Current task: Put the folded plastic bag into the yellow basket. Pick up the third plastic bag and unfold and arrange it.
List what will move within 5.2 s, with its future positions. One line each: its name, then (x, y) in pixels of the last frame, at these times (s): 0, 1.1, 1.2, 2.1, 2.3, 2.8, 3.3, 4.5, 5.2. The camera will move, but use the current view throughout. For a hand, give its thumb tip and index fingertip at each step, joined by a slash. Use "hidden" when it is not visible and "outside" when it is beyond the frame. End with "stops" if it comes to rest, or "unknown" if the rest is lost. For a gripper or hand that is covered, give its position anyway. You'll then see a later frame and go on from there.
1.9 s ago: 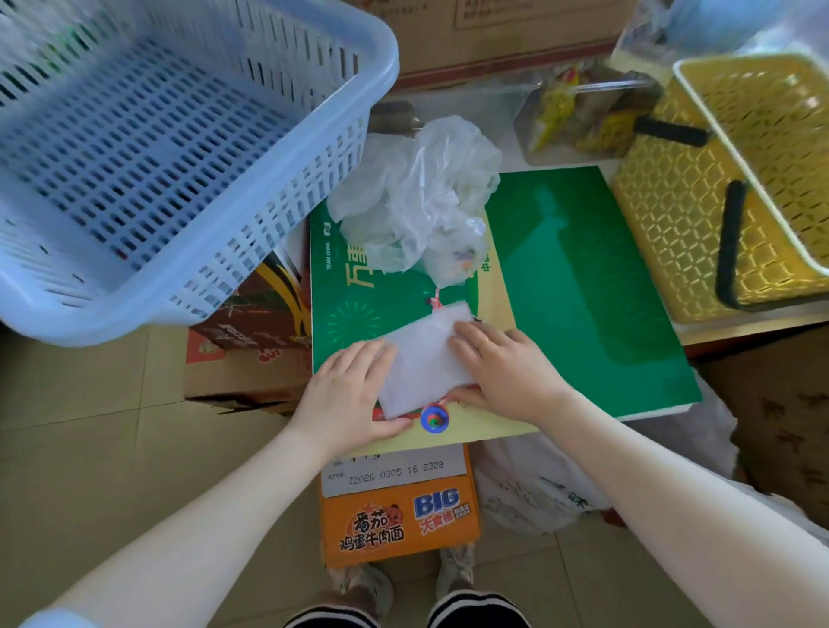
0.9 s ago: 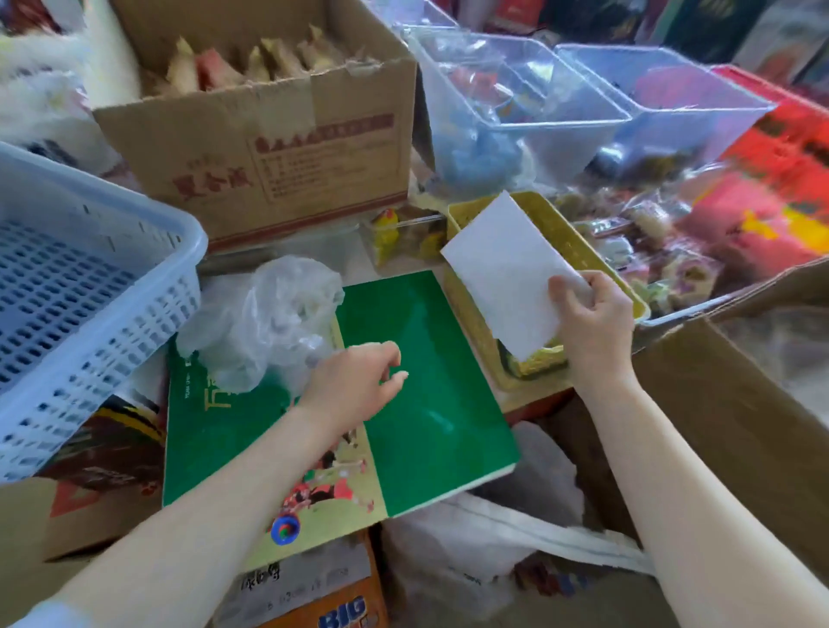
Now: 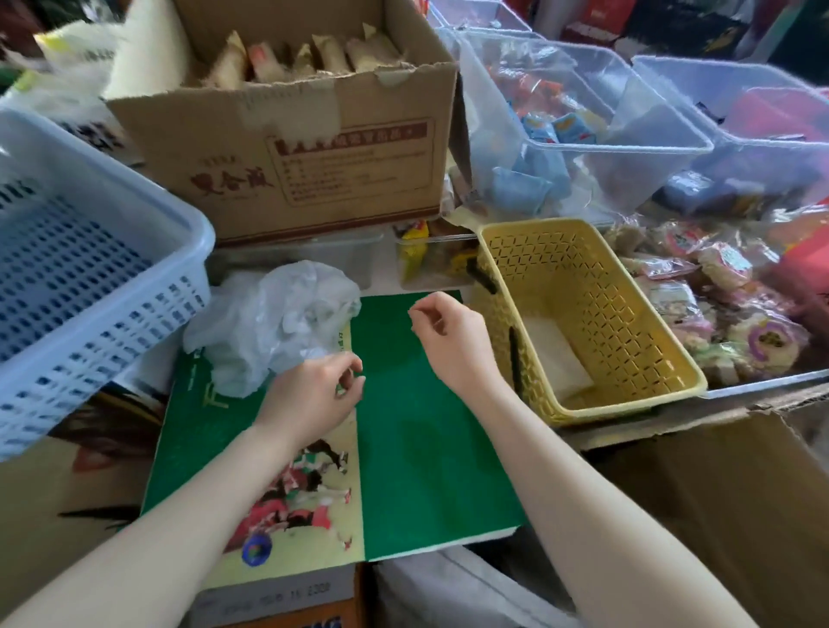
translucent plastic bag with handles: (291, 317) (368, 380) (358, 382) (290, 531) (289, 542) outside outside outside (240, 604)
left hand: (363, 375)/(361, 372) (298, 406)/(303, 335) (298, 442)/(300, 352) (142, 482)/(160, 499) (147, 502)/(144, 470) (201, 523)/(209, 543) (159, 512)/(193, 513) (188, 577)/(153, 602) (167, 517)/(192, 508)
right hand: (415, 311)/(410, 311) (375, 407)/(367, 408) (366, 414)/(362, 402) (389, 483)/(388, 503) (376, 494)/(368, 505) (266, 557)/(288, 569) (333, 499)/(340, 467) (260, 487)/(291, 515) (304, 558)/(335, 568)

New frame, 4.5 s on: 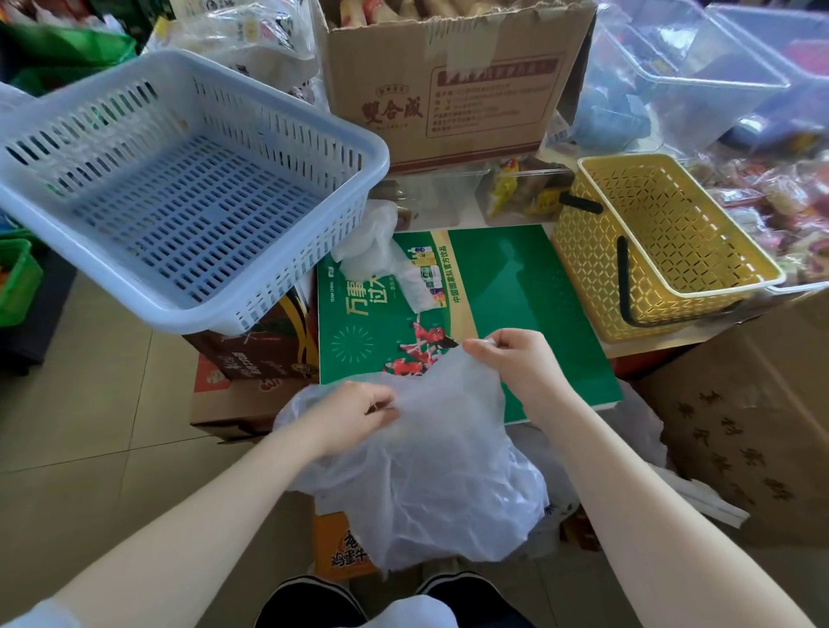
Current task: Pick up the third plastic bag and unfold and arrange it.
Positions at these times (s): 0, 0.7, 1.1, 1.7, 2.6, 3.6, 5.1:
translucent plastic bag with handles: (427, 460) (419, 448) (423, 463) (440, 453) (441, 451) (432, 443) (408, 456)
left hand: (407, 407)/(391, 420) (378, 370)/(390, 368) (458, 383)/(444, 366) (450, 358)/(440, 375) (441, 399)/(431, 382) (383, 442)/(336, 437) (412, 410)/(405, 358)
right hand: (461, 340)/(490, 357) (482, 402)/(512, 404) (477, 385)/(441, 360) (444, 384)/(453, 355) (459, 376)/(478, 396) (518, 337)/(516, 341) (434, 414)/(468, 409)

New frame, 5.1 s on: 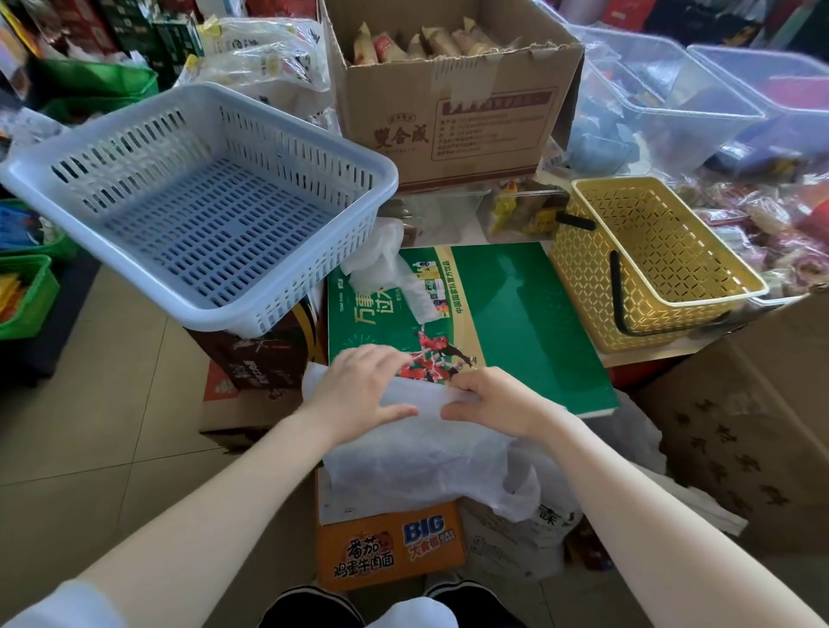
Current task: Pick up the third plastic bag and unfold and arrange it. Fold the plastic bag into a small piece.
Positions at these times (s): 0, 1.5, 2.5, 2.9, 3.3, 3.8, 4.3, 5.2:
translucent plastic bag with handles: (414, 451) (381, 434) (383, 427) (403, 437) (415, 395) (435, 381) (452, 341) (449, 325)
left hand: (419, 407)/(412, 360) (403, 376)/(389, 377) (408, 351)/(397, 344) (410, 336)/(407, 340) (415, 313)/(411, 310) (392, 289)/(392, 288) (415, 327)/(420, 304) (400, 354)/(406, 370)
right hand: (439, 412)/(472, 406) (478, 316)/(483, 322) (428, 324)/(424, 329) (443, 330)/(443, 325) (436, 304)/(438, 298) (471, 270)/(464, 259) (490, 416)/(485, 374) (440, 404)/(437, 399)

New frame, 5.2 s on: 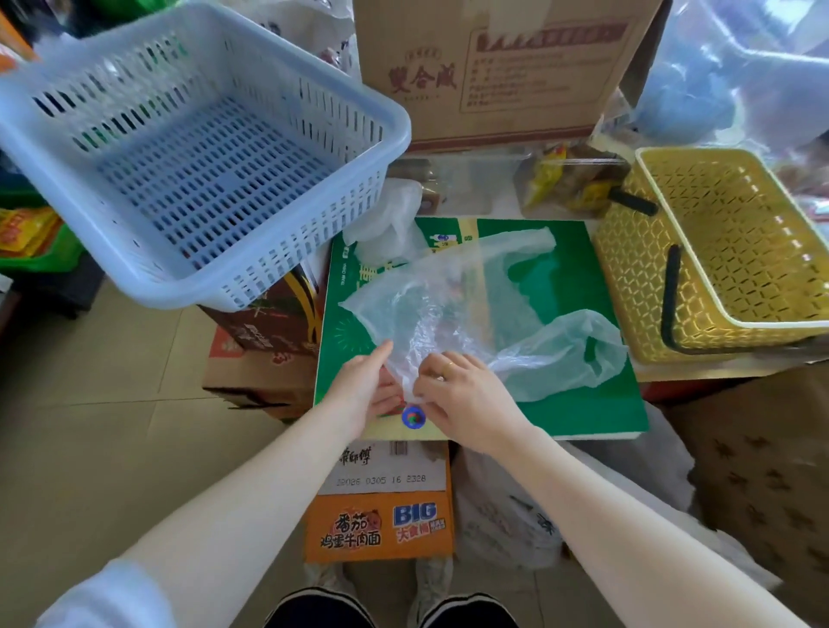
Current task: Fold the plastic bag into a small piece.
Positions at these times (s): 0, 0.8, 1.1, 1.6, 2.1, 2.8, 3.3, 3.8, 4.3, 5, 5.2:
translucent plastic bag with handles: (453, 317) (432, 345) (417, 341) (424, 346) (429, 343) (442, 341) (416, 350) (418, 347) (427, 321) (423, 333) (424, 335)
left hand: (394, 344)/(399, 362) (386, 388)/(357, 372) (346, 380)/(320, 368) (433, 392)/(436, 375) (371, 373)/(387, 363) (353, 403)/(365, 383) (295, 436)/(341, 396) (430, 415)/(440, 370) (423, 383)/(426, 334) (379, 420)/(398, 411) (408, 399)/(401, 406)
right hand: (431, 409)/(427, 402) (441, 424)/(435, 377) (470, 398)/(476, 393) (483, 384)/(491, 372) (593, 383)/(567, 351) (487, 362)/(489, 368) (460, 439)/(435, 406) (548, 425)/(536, 385) (544, 388)/(535, 331) (499, 420)/(505, 391) (491, 403)/(500, 386)

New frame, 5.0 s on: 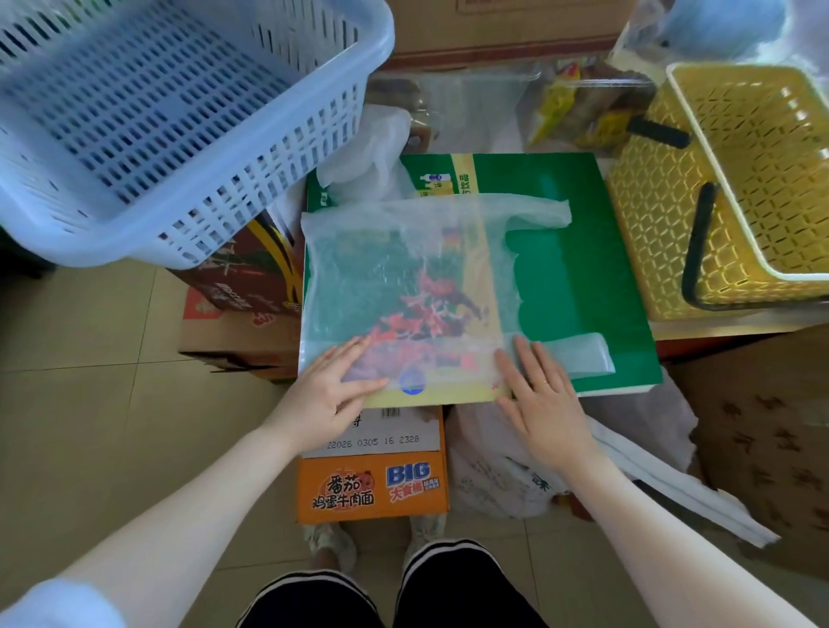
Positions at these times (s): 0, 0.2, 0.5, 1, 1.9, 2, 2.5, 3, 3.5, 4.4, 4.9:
translucent plastic bag with handles: (414, 291) (415, 293) (418, 293) (420, 303) (398, 314) (398, 317) (409, 326) (412, 323) (412, 350) (421, 349) (413, 350)
left hand: (366, 389)/(388, 377) (398, 366)/(391, 372) (431, 375)/(424, 313) (413, 394)/(413, 339) (363, 340)/(313, 286) (364, 339)/(316, 298) (321, 256)/(295, 243) (323, 241)/(332, 248) (305, 251)/(313, 251) (402, 279)/(362, 235) (391, 277)/(357, 234)
right hand: (499, 386)/(504, 353) (490, 368)/(499, 349) (477, 356)/(505, 327) (544, 361)/(582, 324) (373, 268)/(391, 226) (337, 268)/(342, 222) (351, 237)/(359, 225) (354, 244)/(356, 237) (396, 277)/(415, 275) (526, 248)/(535, 249) (438, 287)/(442, 246)

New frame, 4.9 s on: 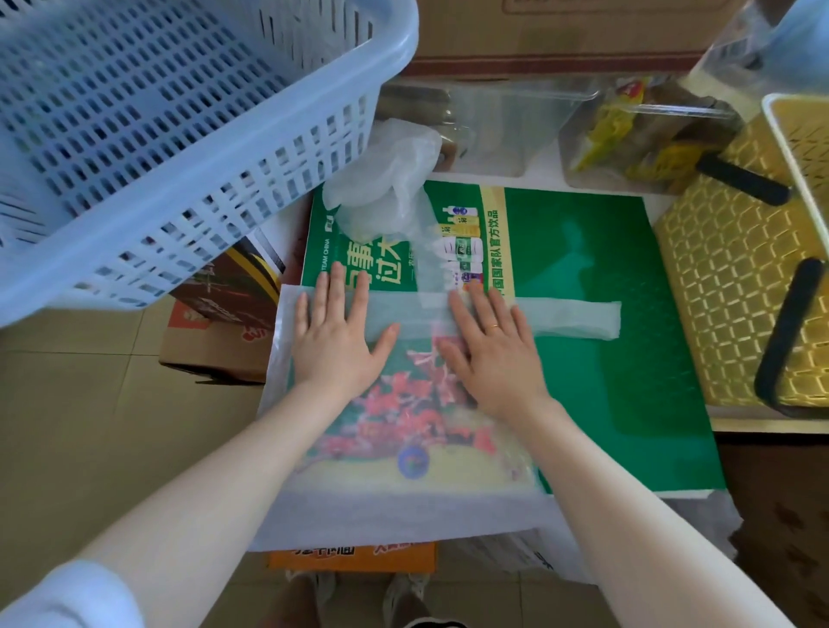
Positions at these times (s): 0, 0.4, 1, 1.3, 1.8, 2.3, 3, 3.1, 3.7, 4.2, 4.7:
translucent plastic bag with handles: (408, 412) (414, 409) (404, 412) (397, 426) (392, 437) (409, 471) (441, 431) (444, 434) (449, 435) (439, 428) (474, 435)
left hand: (391, 321)/(356, 265) (398, 322)/(355, 262) (292, 469)/(238, 432) (273, 492)/(275, 493) (257, 505)/(252, 467) (293, 465)/(284, 477) (397, 422)/(386, 402) (423, 430)/(390, 374) (432, 466)/(413, 371) (429, 476)/(403, 370) (433, 479)/(405, 367)
right hand: (445, 341)/(456, 288) (539, 337)/(586, 300) (402, 446)/(400, 390) (404, 443)/(409, 389) (444, 536)/(429, 483) (452, 435)/(476, 468) (443, 372)/(453, 354) (455, 374)/(466, 363) (501, 400)/(492, 359) (463, 415)/(488, 369) (541, 413)/(572, 370)

